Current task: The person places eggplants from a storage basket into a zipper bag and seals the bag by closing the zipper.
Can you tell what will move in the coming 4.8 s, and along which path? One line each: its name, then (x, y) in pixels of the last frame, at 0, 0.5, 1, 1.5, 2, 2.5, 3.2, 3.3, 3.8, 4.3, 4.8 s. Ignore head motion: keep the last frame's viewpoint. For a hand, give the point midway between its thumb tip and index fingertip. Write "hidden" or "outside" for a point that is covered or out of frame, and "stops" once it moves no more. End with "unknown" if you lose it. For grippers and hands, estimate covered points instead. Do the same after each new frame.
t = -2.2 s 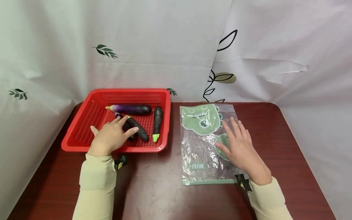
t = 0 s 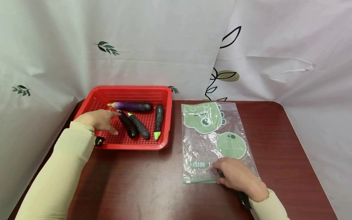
long glossy dark purple eggplant: (128, 124) (128, 124) (129, 122) (129, 122) (127, 124) (126, 125) (120, 124) (119, 124) (115, 122) (114, 119) (116, 117)
left hand: (115, 124) (116, 123) (116, 121) (116, 120) (116, 123) (113, 125) (106, 125) (104, 124) (100, 123) stops
right hand: (216, 181) (217, 179) (217, 178) (216, 175) (217, 175) (217, 174) stops

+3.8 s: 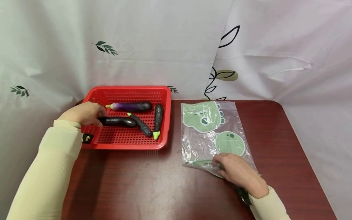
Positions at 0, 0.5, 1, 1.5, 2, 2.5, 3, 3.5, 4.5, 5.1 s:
long glossy dark purple eggplant: (114, 122) (113, 119) (115, 117) (120, 119) (126, 121) (132, 122) (142, 127) (153, 132) (177, 143) (184, 148)
left hand: (99, 123) (97, 122) (98, 121) (104, 123) (111, 127) (119, 129) (127, 132) (138, 136) (161, 144) (170, 151)
right hand: (216, 171) (215, 171) (215, 171) (215, 170) (215, 170) (215, 169) (214, 168) (211, 164) (209, 161) (209, 160)

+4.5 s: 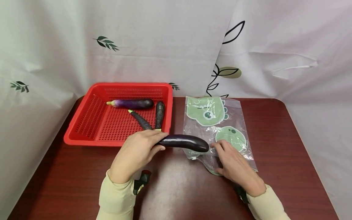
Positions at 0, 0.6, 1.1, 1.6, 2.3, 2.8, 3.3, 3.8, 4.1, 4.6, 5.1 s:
long glossy dark purple eggplant: (179, 141) (186, 147) (192, 150) (194, 153) (198, 155) (200, 154) (201, 155) (202, 155) (203, 155) (205, 154) (208, 152)
left hand: (163, 142) (172, 149) (177, 155) (178, 159) (182, 162) (185, 164) (186, 165) (186, 165) (187, 165) (190, 164) (194, 161)
right hand: (211, 159) (211, 158) (211, 159) (211, 159) (211, 158) (210, 159) (211, 155) (214, 152) stops

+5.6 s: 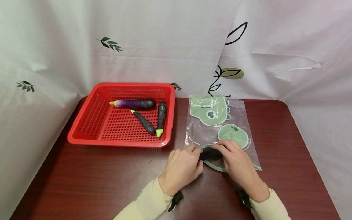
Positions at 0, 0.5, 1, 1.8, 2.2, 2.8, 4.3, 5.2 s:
long glossy dark purple eggplant: (213, 153) (216, 152) (219, 151) (222, 149) (225, 147) (227, 144) (230, 139) (232, 137)
left hand: (198, 159) (204, 161) (209, 161) (211, 161) (213, 160) (213, 157) (215, 159) (211, 163)

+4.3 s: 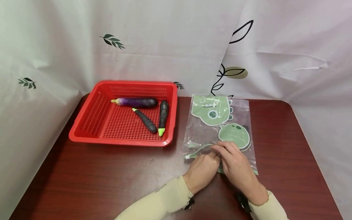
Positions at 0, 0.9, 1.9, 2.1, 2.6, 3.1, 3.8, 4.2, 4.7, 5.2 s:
left hand: (217, 159) (213, 163) (193, 141) (183, 134) (164, 125) (156, 120) (147, 112) (146, 109) (142, 109) (137, 111)

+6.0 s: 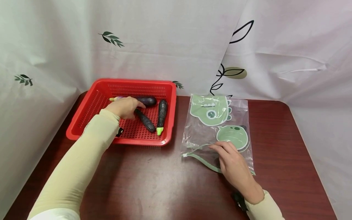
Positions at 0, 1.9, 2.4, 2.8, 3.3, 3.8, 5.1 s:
small dark eggplant with green stem: (144, 120) (141, 120) (140, 118) (139, 116) (137, 114) (138, 112) (143, 110)
left hand: (136, 114) (128, 117) unknown

